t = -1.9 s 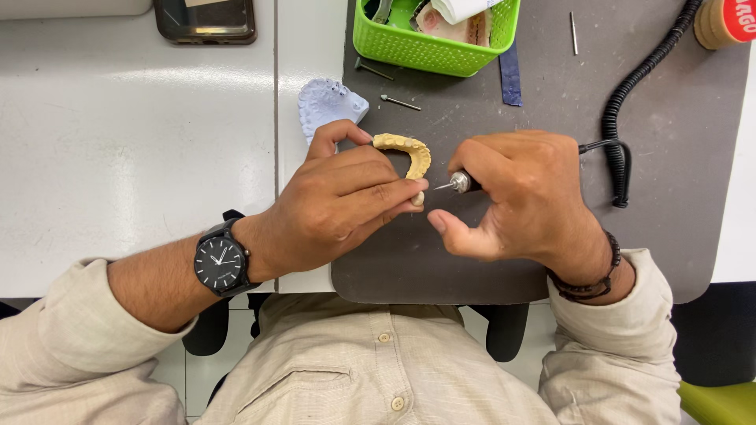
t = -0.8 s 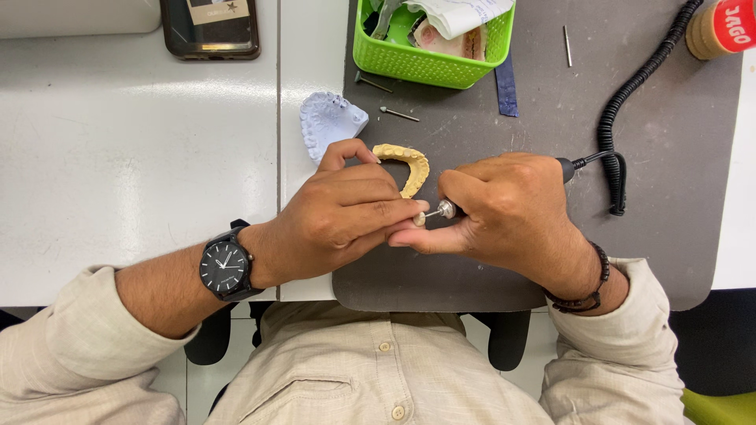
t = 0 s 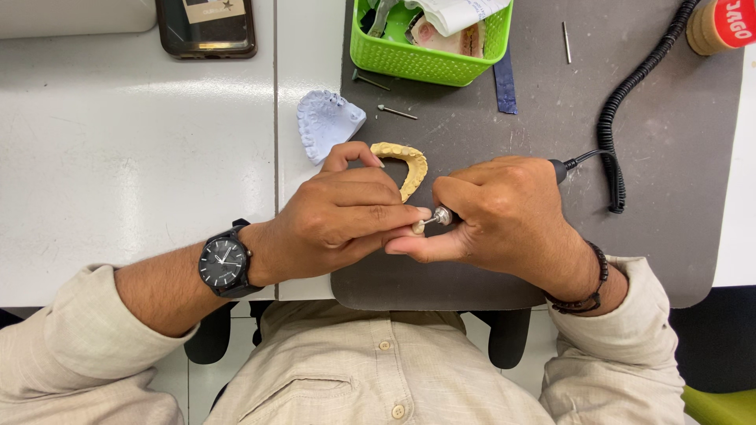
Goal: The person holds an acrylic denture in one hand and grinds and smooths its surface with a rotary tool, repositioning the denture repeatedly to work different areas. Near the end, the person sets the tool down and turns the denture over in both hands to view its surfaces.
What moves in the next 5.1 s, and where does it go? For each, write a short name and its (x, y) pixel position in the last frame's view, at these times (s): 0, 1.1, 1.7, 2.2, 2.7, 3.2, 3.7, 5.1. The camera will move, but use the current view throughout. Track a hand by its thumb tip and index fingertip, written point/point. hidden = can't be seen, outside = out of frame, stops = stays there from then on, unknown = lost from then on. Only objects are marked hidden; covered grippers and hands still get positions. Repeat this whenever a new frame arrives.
small ivory acrylic denture tooth: (418, 227) (362, 175) (326, 177) (302, 187) (283, 186) (276, 190) (294, 195) (307, 217)
black corded rotary tool: (446, 215) (391, 163) (355, 168) (330, 178) (317, 177) (305, 185) (317, 188) (328, 208)
left hand: (407, 240)/(423, 221) (352, 190)/(363, 166) (317, 192)/(325, 171) (295, 200)/(299, 178) (272, 195)/(278, 179) (265, 201)/(271, 183) (286, 204)/(291, 189) (300, 225)/(305, 212)
right hand: (395, 244)/(469, 219) (338, 195)/(411, 167) (304, 198)/(374, 171) (284, 213)/(347, 183) (276, 205)/(337, 181) (264, 217)/(329, 189) (281, 217)/(339, 191) (296, 227)/(338, 208)

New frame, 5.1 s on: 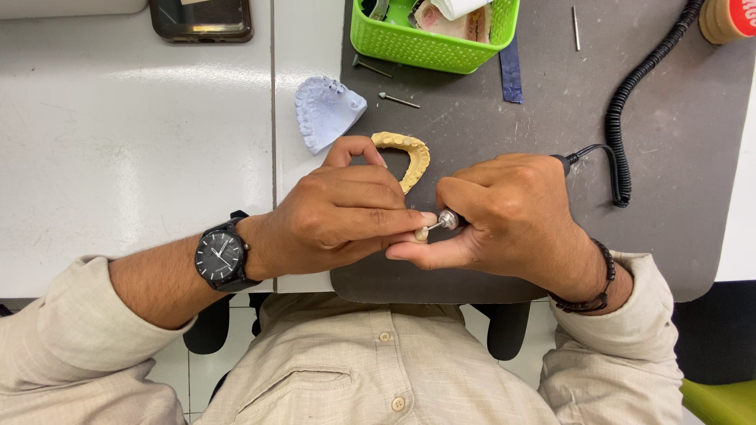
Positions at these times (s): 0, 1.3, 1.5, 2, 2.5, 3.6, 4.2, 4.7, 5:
small ivory acrylic denture tooth: (422, 234) (424, 236) (419, 243) (405, 249) (411, 254) (399, 255) (394, 214) (400, 215) (398, 226)
black corded rotary tool: (451, 220) (452, 223) (448, 228) (436, 234) (440, 242) (432, 240) (494, 221) (507, 223) (502, 233)
left hand: (405, 247)/(422, 228) (411, 248)/(427, 229) (407, 256)/(423, 238) (392, 258)/(409, 242) (398, 265)/(416, 249) (387, 268)/(398, 251) (390, 236)/(386, 219) (394, 243)/(386, 228) (393, 255)/(385, 239)
right hand: (396, 249)/(468, 219) (396, 250)/(478, 225) (393, 256)/(473, 228) (378, 264)/(456, 235) (384, 269)/(465, 246) (376, 284)/(468, 248) (417, 218)/(421, 194) (422, 222)/(420, 196) (423, 232)/(424, 207)

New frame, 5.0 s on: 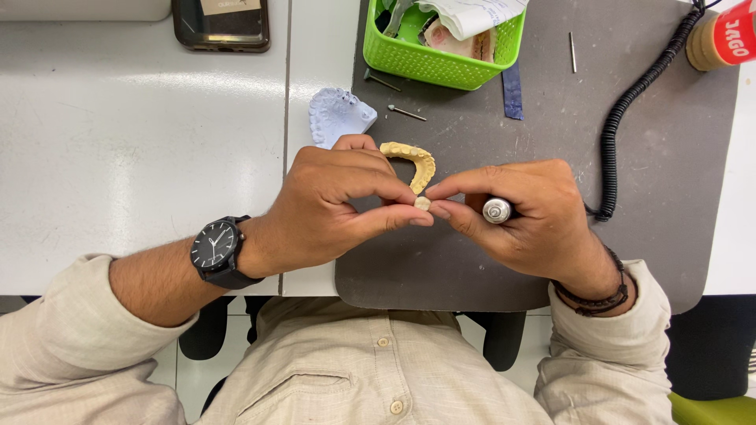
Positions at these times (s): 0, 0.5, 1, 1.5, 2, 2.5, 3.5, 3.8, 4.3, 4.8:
small ivory acrylic denture tooth: (422, 203) (416, 210) (426, 203) (432, 227) (432, 216) (434, 215) (435, 214) (436, 215) (431, 215) (427, 218)
black corded rotary tool: (497, 210) (489, 220) (501, 204) (461, 206) (455, 199) (457, 198) (457, 202) (460, 201) (454, 199) (448, 202)
left hand: (418, 223)/(412, 212) (413, 227)/(414, 221) (413, 217)/(420, 213) (418, 233)/(435, 229) (416, 218)/(436, 216) (419, 218)/(439, 216) (418, 217)/(441, 215) (420, 217)/(443, 215) (414, 216)/(437, 214) (413, 219)/(433, 219)
right hand: (439, 210)/(441, 190) (431, 218)/(432, 200) (436, 220)/(447, 194) (403, 252)/(495, 200) (400, 236)/(490, 192) (403, 237)/(494, 194) (403, 237)/(493, 195) (407, 235)/(496, 195) (402, 237)/(491, 194) (399, 240)/(487, 195)

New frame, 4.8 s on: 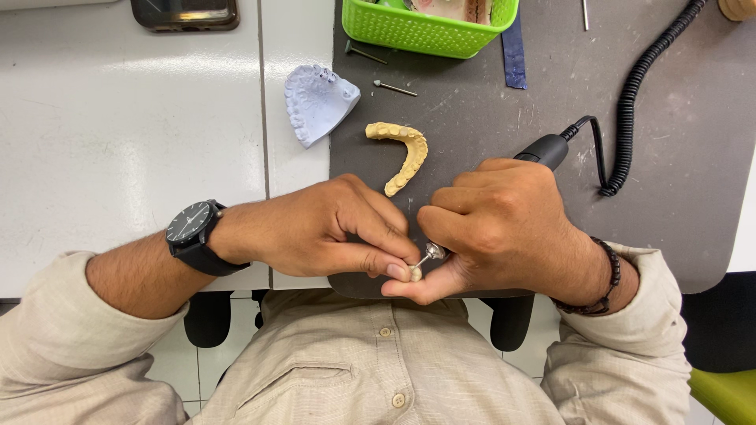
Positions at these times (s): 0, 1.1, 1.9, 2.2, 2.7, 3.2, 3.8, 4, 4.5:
small ivory acrylic denture tooth: (415, 273) (412, 279) (387, 218) (385, 220) (385, 224) (387, 217) (389, 219) (389, 220) (398, 225)
black corded rotary tool: (437, 250) (436, 256) (481, 237) (482, 235) (485, 243) (479, 239) (471, 246) (464, 246) (444, 216)
left hand: (399, 276)/(421, 271) (395, 283)/(418, 279) (372, 235)/(379, 231) (371, 240)/(378, 233) (371, 239)/(389, 222) (370, 229)/(381, 205) (381, 239)/(390, 205) (383, 236)/(388, 206) (387, 245)/(397, 213)
right hand: (389, 292)/(477, 242) (385, 297)/(472, 250) (396, 232)/(402, 205) (395, 232)/(408, 210) (399, 236)/(403, 219) (397, 227)/(408, 211) (401, 229)/(407, 214) (401, 228)/(405, 218) (377, 253)/(459, 216)

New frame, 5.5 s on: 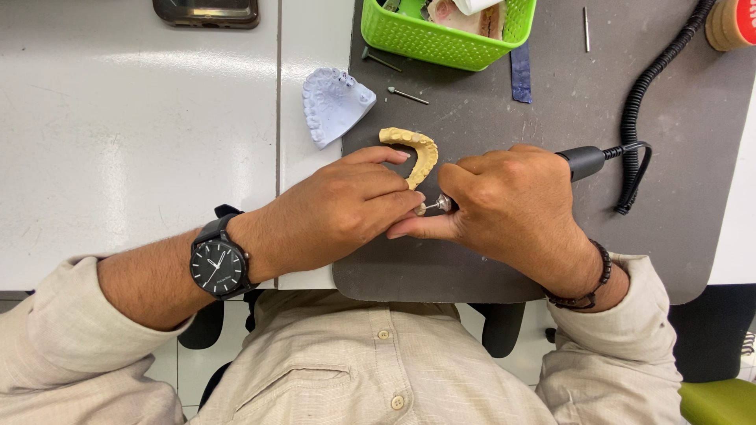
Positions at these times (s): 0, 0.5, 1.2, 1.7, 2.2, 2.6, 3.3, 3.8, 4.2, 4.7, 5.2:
small ivory acrylic denture tooth: (419, 209) (418, 210) (419, 212) (425, 222) (426, 224) (422, 216) (431, 213) (435, 221) (435, 226) (437, 236) (434, 219)
black corded rotary tool: (448, 203) (445, 202) (446, 201) (455, 217) (454, 212) (484, 220) (508, 215) (525, 226) (527, 233) (506, 246) (489, 225)
left hand: (401, 223)/(423, 200) (401, 225)/(419, 202) (399, 226)/(417, 205) (406, 234)/(429, 214) (408, 238)/(431, 217) (413, 232)/(419, 211) (425, 232)/(428, 209) (427, 243)/(436, 215) (428, 248)/(437, 220) (426, 257)/(444, 235) (418, 222)/(433, 202)
right hand: (395, 240)/(472, 204) (398, 239)/(470, 204) (396, 240)/(472, 208) (397, 241)/(478, 214) (396, 245)/(480, 214) (419, 238)/(470, 213) (447, 216)/(451, 198) (452, 220)/(457, 196) (454, 226)/(465, 212) (445, 235)/(456, 223) (432, 235)/(450, 210)

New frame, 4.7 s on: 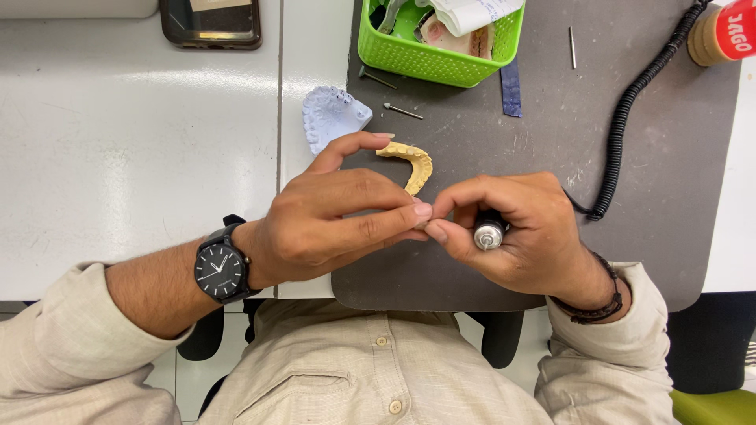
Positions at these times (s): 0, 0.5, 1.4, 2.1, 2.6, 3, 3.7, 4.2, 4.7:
small ivory acrylic denture tooth: (423, 223) (420, 208) (425, 236) (426, 239) (425, 241) (426, 243) (423, 245) stops
black corded rotary tool: (489, 233) (473, 214) (451, 225) (458, 227) (452, 234) (452, 230) (449, 237) stops
left hand: (412, 242)/(428, 220) (405, 211)/(418, 191) (405, 242)/(427, 229) (406, 255)/(428, 232) (408, 254)/(430, 234) (408, 255)/(433, 235) (406, 259)/(428, 237) (403, 259)/(417, 241) (403, 263)/(417, 244)
right hand: (431, 224)/(441, 211) (419, 224)/(436, 199) (396, 251)/(481, 227) (398, 254)/(481, 230) (399, 253)/(475, 231) (397, 255)/(476, 230) (393, 261)/(472, 236) (393, 264)/(475, 235) (392, 269)/(474, 238)

